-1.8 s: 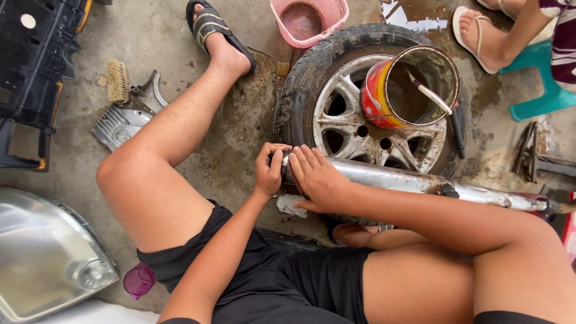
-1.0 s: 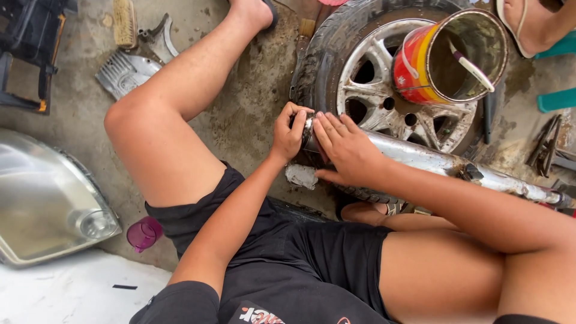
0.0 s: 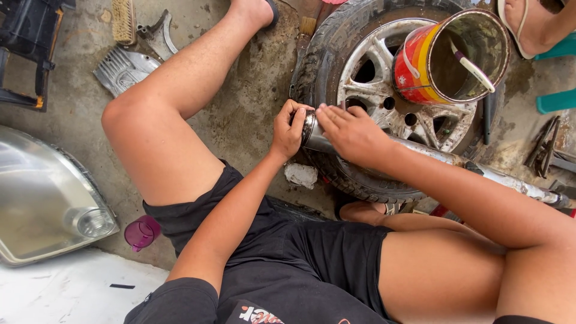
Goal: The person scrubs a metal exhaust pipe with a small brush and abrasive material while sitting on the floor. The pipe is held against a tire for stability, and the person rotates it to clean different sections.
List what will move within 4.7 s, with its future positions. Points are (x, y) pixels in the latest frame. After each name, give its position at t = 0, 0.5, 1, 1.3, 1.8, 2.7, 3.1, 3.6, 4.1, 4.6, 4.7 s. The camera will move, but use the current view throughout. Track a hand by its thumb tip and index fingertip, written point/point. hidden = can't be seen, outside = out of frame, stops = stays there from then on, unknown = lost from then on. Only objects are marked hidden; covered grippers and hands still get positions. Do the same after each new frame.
chrome exhaust pipe: (436, 157) (440, 161) stops
right hand: (321, 133)/(315, 110) (318, 150)/(315, 117) (312, 172)/(313, 122) (316, 158)/(322, 111) (305, 180)/(320, 118) (310, 175)/(320, 115) (319, 167)/(320, 111) (313, 173)/(310, 116) (316, 184)/(314, 125) (316, 174)/(318, 118) (315, 174)/(318, 118)

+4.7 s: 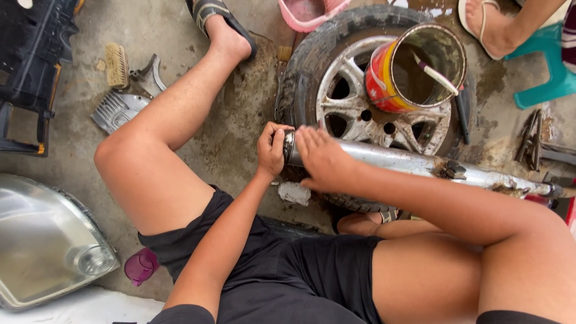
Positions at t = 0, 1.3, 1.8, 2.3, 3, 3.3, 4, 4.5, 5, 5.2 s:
right hand: (301, 190)/(297, 137) (301, 189)/(298, 134) (295, 196)/(295, 138) (298, 195)/(295, 137) (289, 200)/(294, 139) (296, 188)/(298, 129) (288, 193)/(295, 135) (287, 191)/(295, 134) (290, 187)/(295, 131) (300, 189)/(303, 132)

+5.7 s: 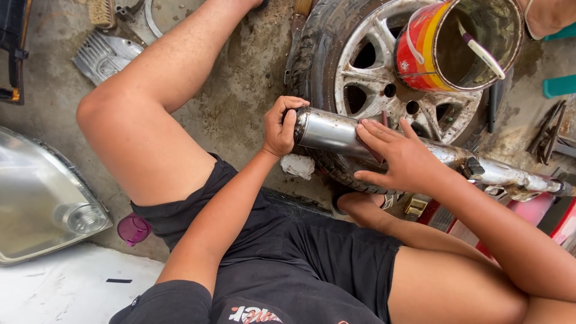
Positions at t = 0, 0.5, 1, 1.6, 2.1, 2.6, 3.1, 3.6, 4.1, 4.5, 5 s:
small reddish sandpaper piece: (384, 121) (401, 131) (415, 141) hidden hidden hidden hidden hidden hidden (335, 117) hidden
left hand: (290, 107)/(301, 107) (293, 108)/(302, 108) (309, 109)/(306, 103) (314, 117)/(314, 102) (309, 106)/(313, 107) (300, 101)/(313, 108) (299, 103)/(312, 110) (300, 103)/(313, 109) (302, 102)/(313, 105) (300, 102)/(314, 106) (296, 101)/(314, 107)
right hand: (354, 178)/(358, 126) (321, 176)/(319, 115) (381, 170)/(413, 131) (299, 139)/(339, 113) (344, 138)/(380, 121) (313, 134)/(350, 113) (296, 142)/(331, 114) (285, 138)/(324, 112) (309, 141)/(350, 122) (266, 144)/(314, 112) (265, 142)/(309, 106)

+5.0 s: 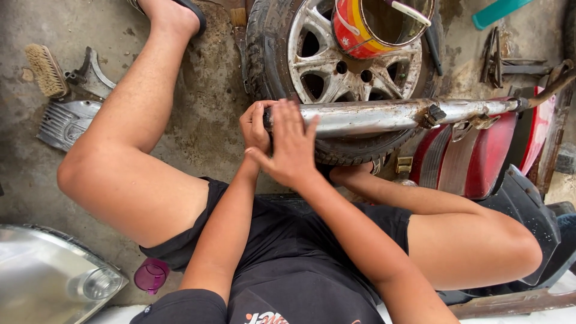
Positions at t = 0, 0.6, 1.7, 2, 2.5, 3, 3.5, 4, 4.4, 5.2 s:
left hand: (260, 103)/(278, 104) (254, 102)/(274, 103) (256, 93)/(274, 95) (259, 95)/(272, 99) (249, 99)/(271, 101) (251, 101)/(271, 104) (252, 101)/(271, 104) (252, 100)/(270, 103) (255, 104)/(267, 98) (257, 102)/(270, 105)
right hand: (246, 150)/(274, 105) (280, 139)/(302, 101) (362, 108)/(388, 93) (264, 143)/(283, 98) (268, 141)/(287, 103) (271, 132)/(292, 100) (275, 132)/(298, 99) (250, 146)/(295, 109) (258, 127)/(301, 101) (272, 121)/(298, 115)

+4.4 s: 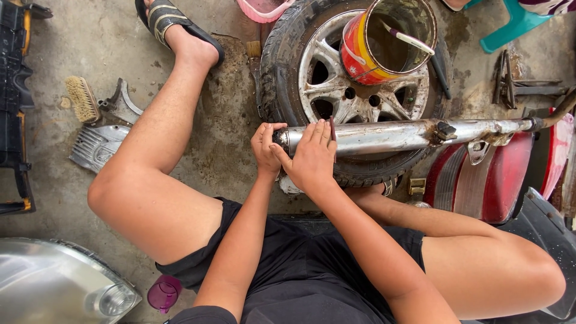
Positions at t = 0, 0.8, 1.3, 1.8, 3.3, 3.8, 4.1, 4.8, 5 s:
chrome exhaust pipe: (411, 134) (411, 136) (414, 134) (416, 135) (414, 134) (418, 136) (426, 133) (414, 134) (416, 136)
small reddish sandpaper piece: (332, 129) hidden hidden hidden hidden (340, 144) hidden hidden hidden
right hand: (272, 148)/(314, 124) (285, 143)/(310, 137) (321, 137)/(354, 127) (339, 133)/(372, 119) (285, 155)/(316, 121) (274, 163)/(300, 125) (370, 122)/(394, 114) (402, 116)/(419, 110) (336, 144)/(356, 119)

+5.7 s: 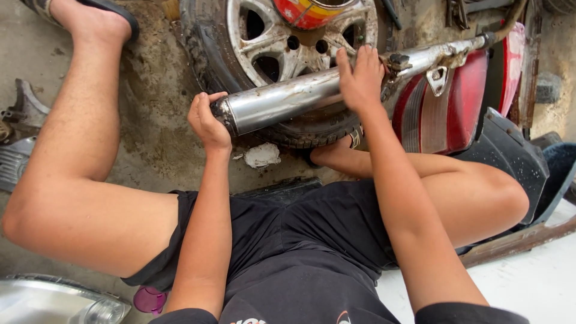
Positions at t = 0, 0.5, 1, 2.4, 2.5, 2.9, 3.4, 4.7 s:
chrome exhaust pipe: (369, 74) (366, 75) (366, 74) (360, 81) (366, 78) (359, 82) (372, 75) (366, 76)
right hand: (340, 51)/(362, 43) (308, 85)/(328, 62) (292, 91)/(319, 64) (237, 140)/(250, 89) (317, 89)/(329, 61) (275, 121)/(283, 84) (320, 79)/(338, 57) (309, 93)/(313, 66)

